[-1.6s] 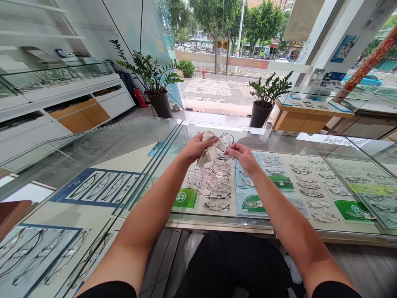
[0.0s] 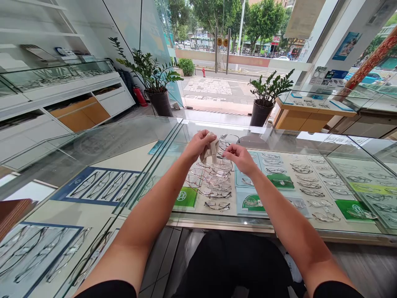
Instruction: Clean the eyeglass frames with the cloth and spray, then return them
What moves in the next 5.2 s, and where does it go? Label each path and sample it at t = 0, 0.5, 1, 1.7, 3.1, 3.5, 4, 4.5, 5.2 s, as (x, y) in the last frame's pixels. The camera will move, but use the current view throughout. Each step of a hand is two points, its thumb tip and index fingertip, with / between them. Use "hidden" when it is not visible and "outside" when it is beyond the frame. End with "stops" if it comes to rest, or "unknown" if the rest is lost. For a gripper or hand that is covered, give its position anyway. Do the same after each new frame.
beige cleaning cloth: (210, 150) (210, 150) (213, 149) (211, 143) (216, 147) (218, 146) stops
left hand: (218, 137)/(209, 139) (220, 137)/(212, 140) (217, 133)/(212, 139) (208, 126)/(204, 133) (214, 140)/(220, 140) (214, 144)/(222, 135) (222, 144)/(223, 134) (223, 140)/(218, 140) (225, 146)/(225, 144)
right hand: (222, 153)/(226, 157) (217, 160)/(222, 162) (221, 153)/(226, 158) (222, 153)/(226, 158) (220, 161)/(224, 163) (222, 155)/(226, 159) (223, 153)/(227, 157) stops

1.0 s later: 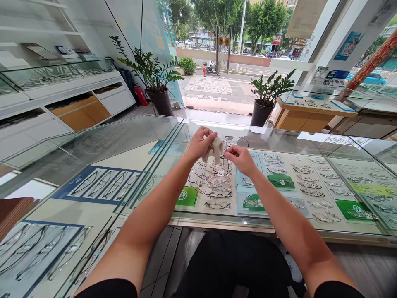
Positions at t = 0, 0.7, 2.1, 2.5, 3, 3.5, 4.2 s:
beige cleaning cloth: (214, 148) (212, 142) (217, 147) (219, 146) stops
left hand: (218, 133)/(213, 139) (209, 125)/(205, 133) (215, 139)/(221, 140) (215, 144)/(223, 134) (223, 144)/(225, 133) (224, 139)/(219, 139) (226, 145)/(226, 144)

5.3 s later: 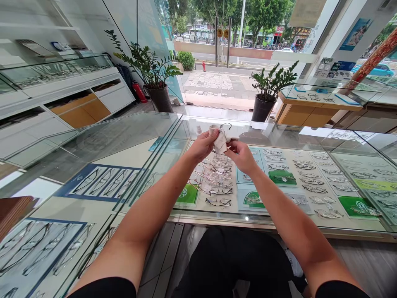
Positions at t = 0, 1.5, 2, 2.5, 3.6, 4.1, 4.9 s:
thin round metal eyeglasses: (226, 137) (227, 137) (227, 137) (227, 139) (227, 140) (227, 138) (247, 131)
left hand: (218, 129)/(224, 136) (226, 141)/(226, 137) (225, 139)/(226, 137) (222, 133)/(225, 138) (223, 133)/(224, 139) (220, 127)/(223, 137) (213, 121)/(214, 133)
right hand: (221, 150)/(222, 149) (224, 147)/(224, 149) (225, 146)/(227, 149) (225, 146)/(225, 148) (226, 146)/(226, 149) (223, 147)/(224, 149) (252, 126)/(252, 134)

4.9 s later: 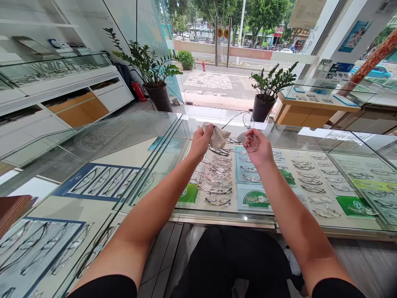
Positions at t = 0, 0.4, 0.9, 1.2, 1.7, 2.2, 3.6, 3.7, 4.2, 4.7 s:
beige cleaning cloth: (217, 137) (217, 139) (232, 151) (235, 153) (229, 150) stops
thin round metal eyeglasses: (247, 132) (245, 130) (241, 134) (237, 134) stops
left hand: (214, 121)/(214, 133) (217, 123)/(216, 134) (229, 137)/(230, 150) (236, 143)/(232, 155) (236, 143)/(238, 146) (234, 138)/(235, 143) (231, 135)/(225, 146) stops
right hand: (252, 126)/(252, 134) (250, 130)/(250, 135) (244, 131)/(244, 136) (239, 134)/(239, 138) (234, 138)/(234, 140) (235, 138)/(233, 139) (236, 138)/(236, 139) stops

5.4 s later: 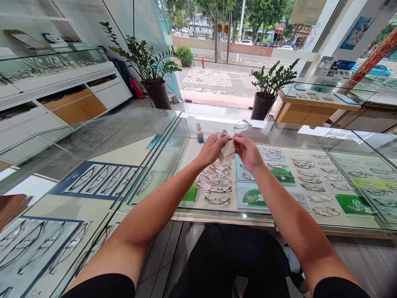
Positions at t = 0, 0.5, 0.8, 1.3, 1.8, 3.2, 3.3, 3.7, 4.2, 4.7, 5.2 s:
left hand: (231, 136)/(224, 145) (229, 142)/(225, 148) (228, 139)/(224, 146) (228, 145)/(227, 145) (230, 146)/(230, 147) (232, 142)/(230, 148) (231, 142)/(230, 148) (229, 142)/(228, 148) (232, 143)/(228, 148) (231, 146)/(229, 148) (235, 141)/(229, 148)
right hand: (234, 137)/(236, 142) (226, 142)/(233, 148) (229, 139)/(233, 145) stops

